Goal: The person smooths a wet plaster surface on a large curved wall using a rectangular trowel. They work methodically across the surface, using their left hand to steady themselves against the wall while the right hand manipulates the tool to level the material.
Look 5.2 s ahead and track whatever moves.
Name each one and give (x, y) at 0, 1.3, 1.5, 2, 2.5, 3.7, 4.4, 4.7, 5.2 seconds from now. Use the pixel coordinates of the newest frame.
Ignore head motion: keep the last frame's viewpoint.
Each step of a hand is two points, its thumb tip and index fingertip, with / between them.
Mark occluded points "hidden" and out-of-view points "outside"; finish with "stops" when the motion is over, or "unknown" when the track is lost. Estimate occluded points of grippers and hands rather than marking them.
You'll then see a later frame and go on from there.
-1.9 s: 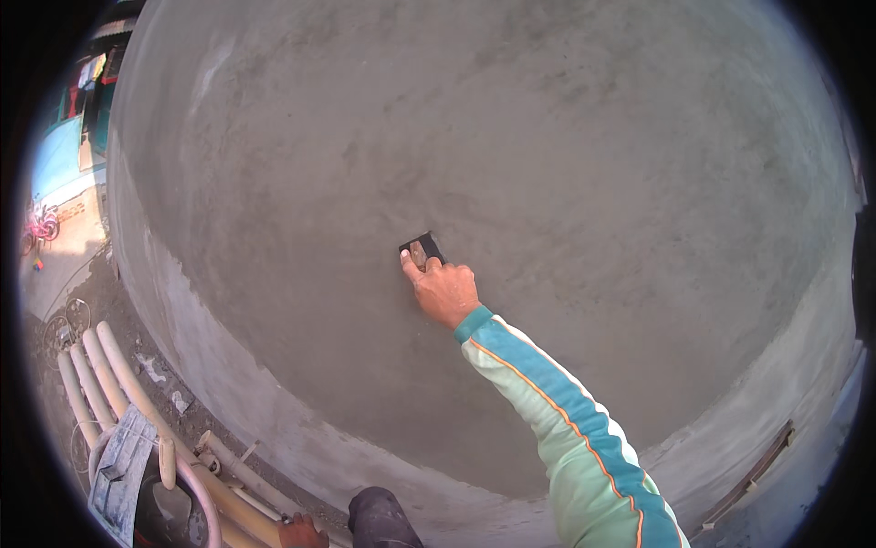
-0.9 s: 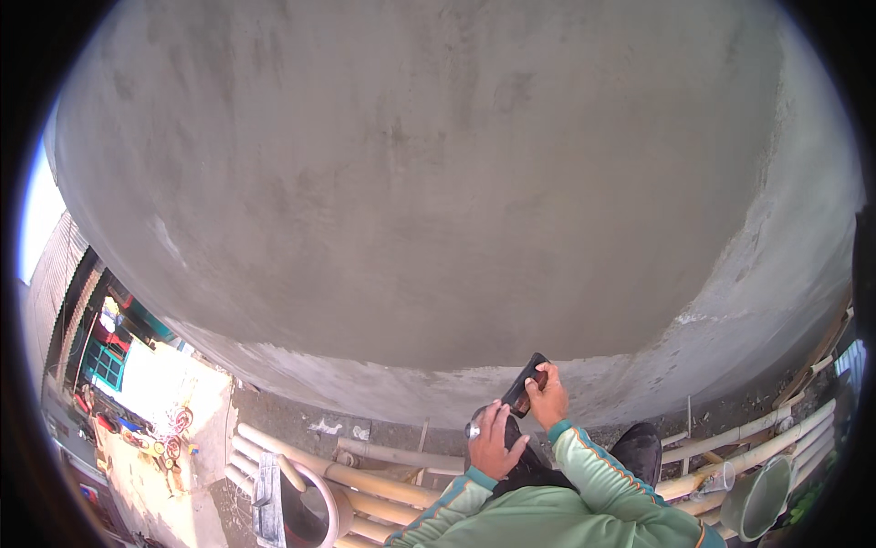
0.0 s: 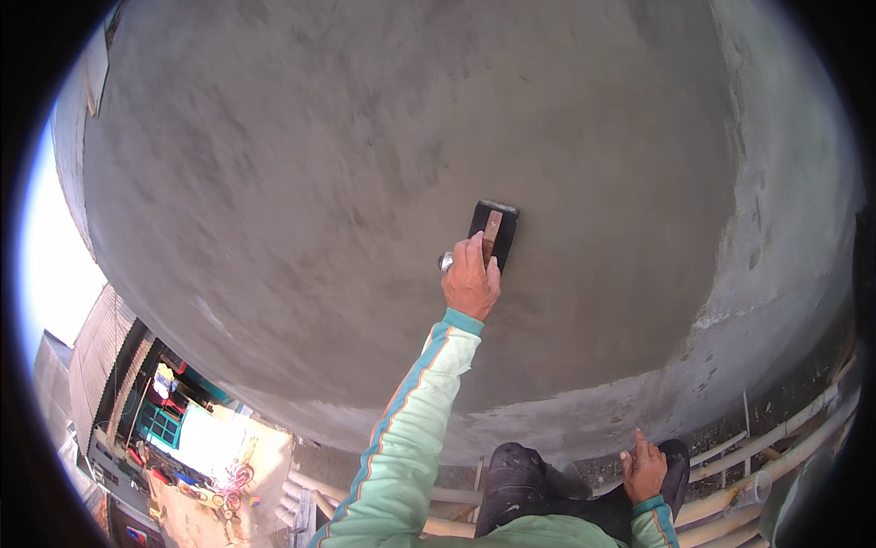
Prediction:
black rectangular trowel: (489, 238) (529, 133) (469, 47) (503, 102) (502, 135) (521, 176) (503, 121) (485, 128) (456, 84)
left hand: (496, 262)/(483, 234) (522, 152)/(518, 106) (473, 63)/(466, 15) (506, 125)/(517, 73) (499, 156)/(513, 105) (518, 204)/(540, 157) (505, 154)/(527, 102) (489, 150)/(509, 96) (460, 114)/(480, 63)
right hand: (626, 459)/(642, 432) (646, 472)/(664, 456) (648, 470)/(666, 454) (647, 471)/(664, 456) stops

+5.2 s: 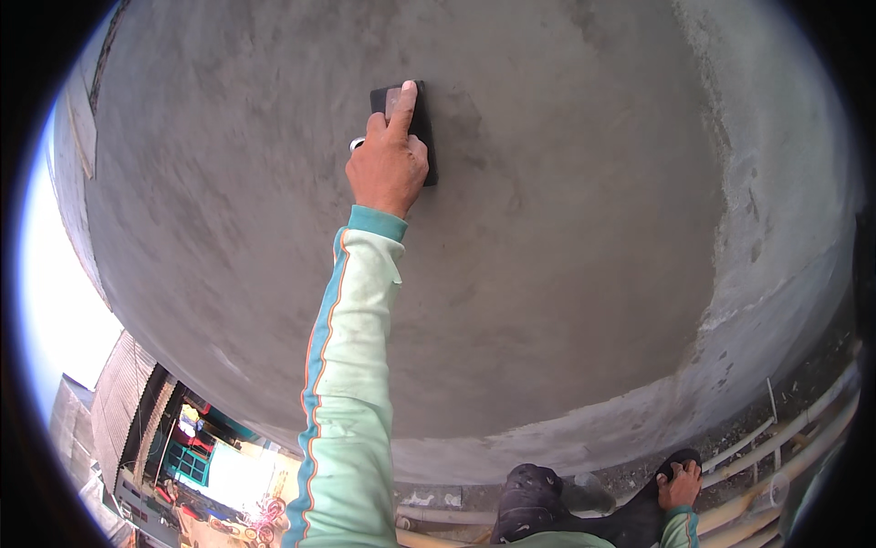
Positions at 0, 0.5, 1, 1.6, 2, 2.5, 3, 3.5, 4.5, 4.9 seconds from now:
black rectangular trowel: (405, 134) (413, 138) (438, 161) (398, 82) (384, 137) (384, 104) (334, 27) (377, 41) (442, 78) (417, 136)
left hand: (415, 163)/(424, 108) (407, 142)/(417, 89) (436, 167)/(443, 105) (401, 95)/(393, 47) (387, 141)/(379, 88) (380, 108)/(378, 69) (336, 17)/outside (391, 31)/outside (445, 90)/(452, 48) (435, 160)/(449, 106)

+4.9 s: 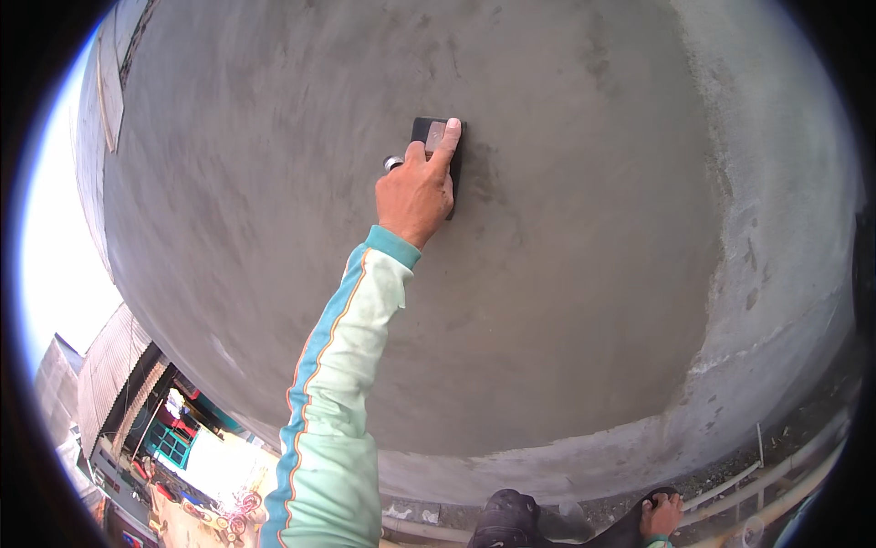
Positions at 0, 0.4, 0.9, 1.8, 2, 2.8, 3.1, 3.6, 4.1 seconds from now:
black rectangular trowel: (434, 164) (451, 162) (488, 244) (521, 277) (505, 239) (537, 264) (523, 244) (521, 286) (490, 234)
left hand: (448, 189)/(466, 139) (470, 192)/(490, 140) (487, 262)/(508, 219) (510, 282)/(544, 241) (508, 267)/(535, 224) (534, 274)/(556, 232) (526, 268)/(546, 224) (521, 281)/(544, 238) (492, 256)/(507, 213)

